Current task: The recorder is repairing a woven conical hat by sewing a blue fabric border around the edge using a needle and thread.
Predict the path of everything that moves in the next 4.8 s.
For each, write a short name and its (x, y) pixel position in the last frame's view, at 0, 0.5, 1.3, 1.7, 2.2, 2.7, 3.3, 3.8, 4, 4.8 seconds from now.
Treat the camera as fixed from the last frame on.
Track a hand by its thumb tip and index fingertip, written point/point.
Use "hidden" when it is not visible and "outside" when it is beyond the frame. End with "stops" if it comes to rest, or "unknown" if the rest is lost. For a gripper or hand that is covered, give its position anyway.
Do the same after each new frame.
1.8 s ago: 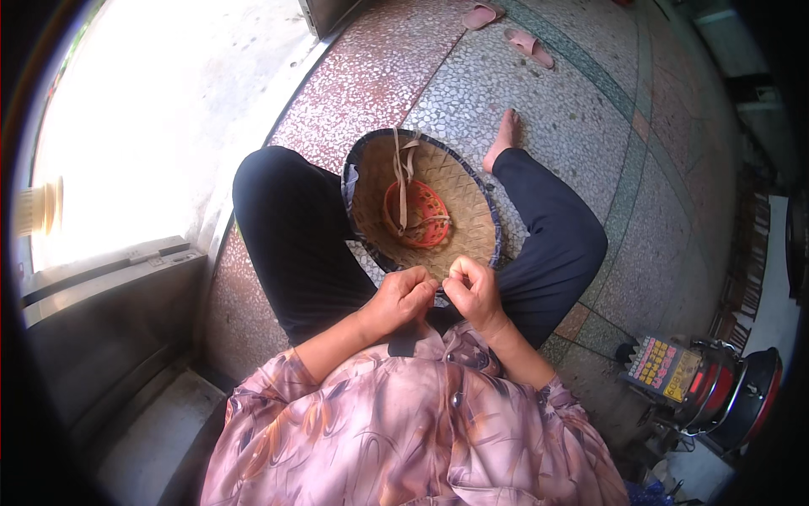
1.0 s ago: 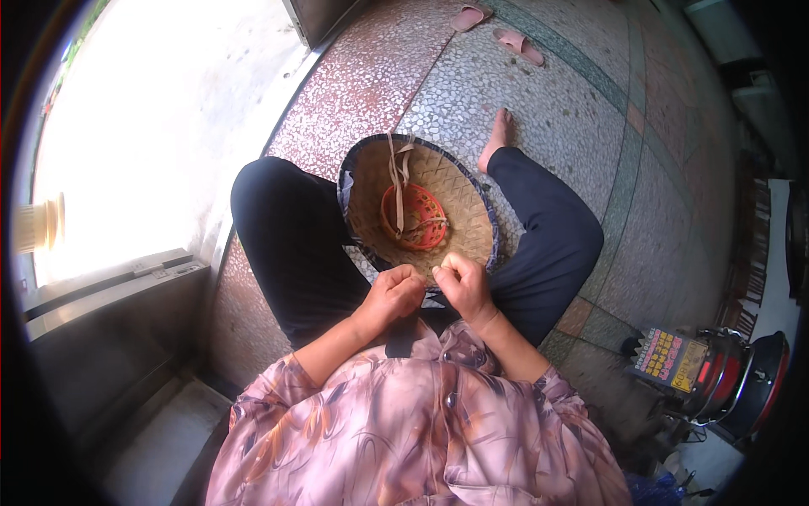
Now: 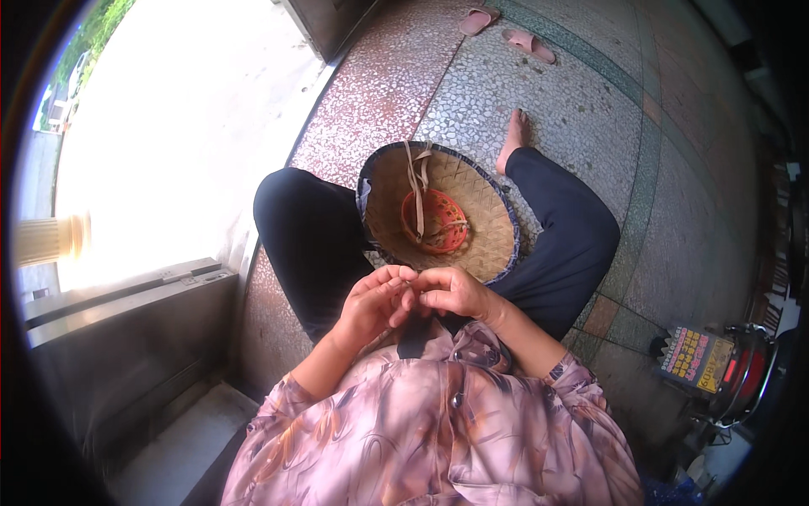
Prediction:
sewing needle with dark thread: (412, 285) (429, 303) (435, 284) (420, 285) (417, 288) (416, 290) (430, 279) (434, 276) (434, 281) (428, 280)
left hand: (397, 278)/(411, 279) (409, 296)/(419, 296) (403, 309)/(413, 312) (385, 295)/(392, 298) (397, 296)/(406, 300) (401, 295)/(409, 299) (421, 286)/(427, 286) (431, 278)/(436, 283) stops
right hand: (423, 297)/(412, 291) (440, 308)/(441, 309) (457, 265)/(448, 264) (440, 285)/(433, 274) (433, 280)/(432, 277) (429, 283)/(424, 279) (432, 281)/(432, 277) stops

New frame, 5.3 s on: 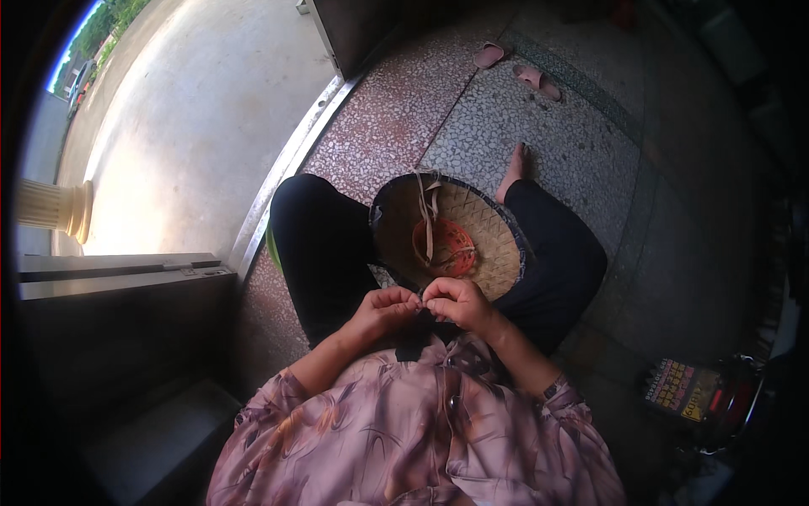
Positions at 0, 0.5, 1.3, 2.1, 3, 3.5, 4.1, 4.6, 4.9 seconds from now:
woven conical hat with blue fabric border: (447, 242) (447, 242) (447, 242) (450, 246) (461, 141) (459, 204) stops
sewing needle with dark thread: (422, 304) (433, 303) (494, 242) (662, 195) hidden (662, 399) (543, 336) (533, 327) (538, 318)
left hand: (415, 301)/(420, 303) (419, 299)/(422, 303) (394, 269)/(398, 271) (395, 292)/(412, 279) (439, 298)/(443, 281) (445, 351)/(451, 328) (466, 327)/(473, 309) (505, 308)/(504, 309) (506, 298)/(504, 301)
right hand: (431, 303)/(427, 301) (446, 299)/(440, 299) (504, 244)/(493, 241) (672, 225)/(663, 188) unknown

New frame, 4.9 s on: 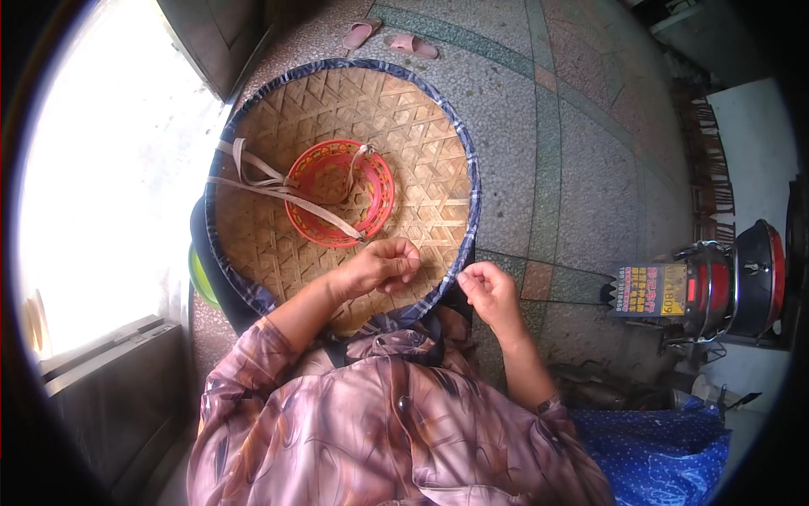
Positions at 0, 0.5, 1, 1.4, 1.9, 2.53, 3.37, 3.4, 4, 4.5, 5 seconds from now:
sewing needle with dark thread: (456, 275) (465, 278) (543, 281) (665, 299) (697, 315) (626, 262) (409, 298) (410, 297) (414, 295) (407, 299) (416, 299)
left hand: (416, 265)/(416, 269) (409, 256)/(416, 251) (409, 250)/(409, 245) (414, 308)/(403, 293) (392, 323)/(392, 313) (375, 326)/(377, 315) (324, 303)/(325, 291) (322, 297)/(324, 285) (384, 321)/(387, 305) (382, 326)/(384, 315) (395, 325)/(393, 315)
right hand: (462, 275)/(462, 277) (471, 275)/(468, 279) (547, 282)/(548, 286) (661, 298)/(658, 303) (704, 317)/(703, 309) (628, 273)/(629, 265) (419, 301)/(422, 300) (418, 300)/(421, 298) (419, 293)/(421, 291) (425, 309)/(417, 300) (430, 301)/(426, 295)

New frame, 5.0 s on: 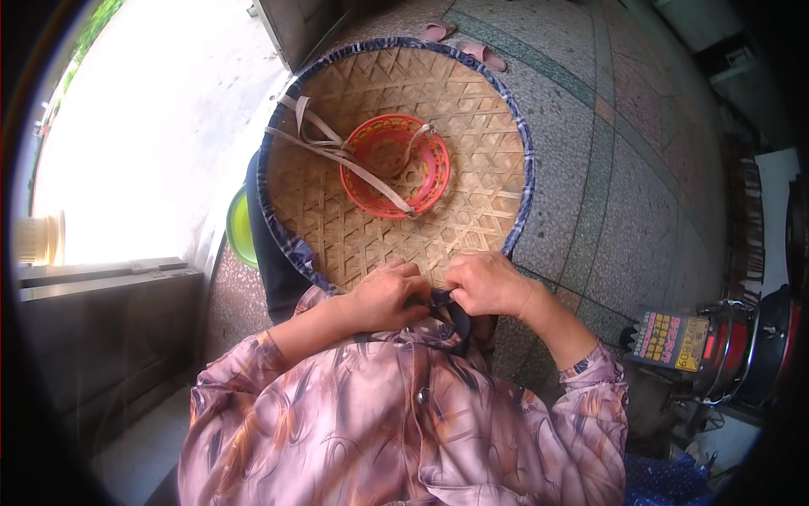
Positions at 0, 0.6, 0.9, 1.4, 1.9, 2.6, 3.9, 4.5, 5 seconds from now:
sewing needle with dark thread: (447, 288) (437, 291) (443, 296) (474, 256) (454, 292) (490, 252) (511, 289) (471, 299) (469, 301)
left hand: (421, 310)/(421, 299) (417, 310)/(419, 303) (421, 310)/(422, 299) (430, 305)/(428, 298) (429, 305)/(425, 300) (445, 301)/(442, 298) (457, 301)/(455, 293) stops
right hand: (461, 293)/(457, 287) (451, 299)/(448, 292) (453, 301)/(455, 296) (484, 262)/(480, 255) (465, 295)/(462, 288) (498, 254)/(494, 246) (516, 291)/(511, 293) (482, 303)/(480, 299) (479, 310)/(477, 306)

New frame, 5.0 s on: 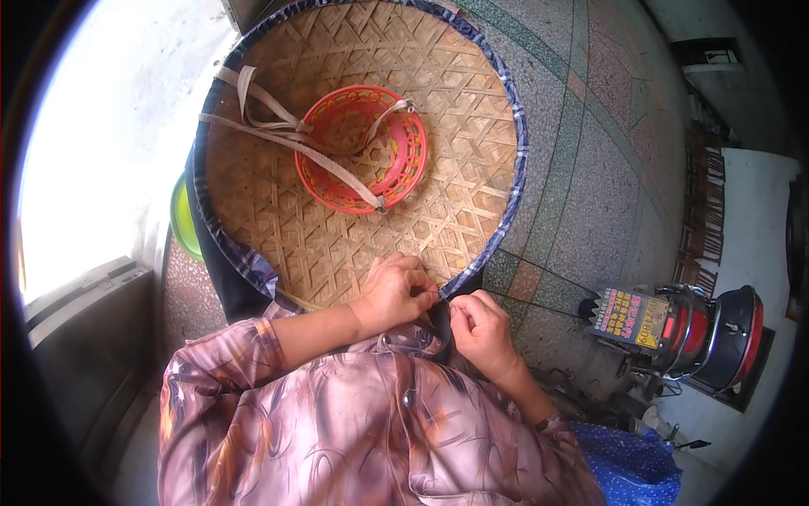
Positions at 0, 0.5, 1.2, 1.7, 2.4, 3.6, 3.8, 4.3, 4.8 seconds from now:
left hand: (433, 301)/(430, 294) (432, 302)/(428, 298) (432, 301)/(429, 296) (431, 300)/(428, 296) (428, 302)/(428, 292) (423, 298)/(424, 294) (423, 298)/(424, 293) (420, 304)/(423, 298) (413, 296)/(415, 290)
right hand: (458, 311)/(457, 307) (454, 308)/(455, 304) (456, 308)/(455, 302) (452, 306)/(451, 299) (452, 306)/(452, 302) (454, 306)/(450, 301) (452, 305)/(450, 301) (444, 301)/(446, 301) (445, 306)/(450, 308)

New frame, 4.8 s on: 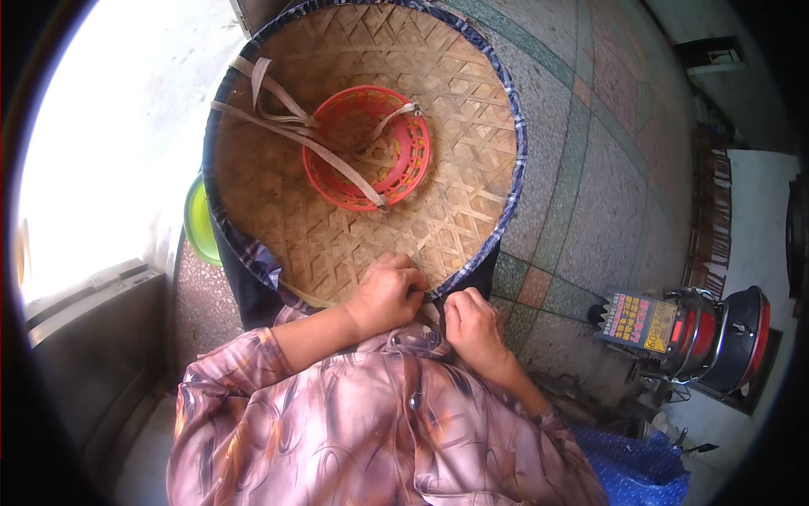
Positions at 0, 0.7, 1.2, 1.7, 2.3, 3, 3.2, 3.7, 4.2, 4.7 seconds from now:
sewing needle with dark thread: (444, 301) (437, 292) (445, 294) (442, 296) (438, 292) (430, 273) (426, 274) (415, 262) (523, 345) (737, 404)
left hand: (417, 295)/(419, 289) (423, 284)/(425, 279) (411, 286)/(417, 278) (413, 283)/(420, 276) (421, 286)/(424, 280) (410, 287)/(415, 273) (407, 287)/(411, 273) (401, 282)/(398, 271) (421, 296)/(420, 286) (421, 292)/(419, 284)
right hand: (449, 305)/(454, 307) (445, 296)/(456, 298) (452, 295)/(457, 296) (446, 296)/(446, 303) (444, 294)/(447, 303) (434, 286)/(439, 286) (429, 287)/(436, 284) (425, 278)/(425, 272) (569, 330)/(566, 329) (735, 414)/(727, 425)

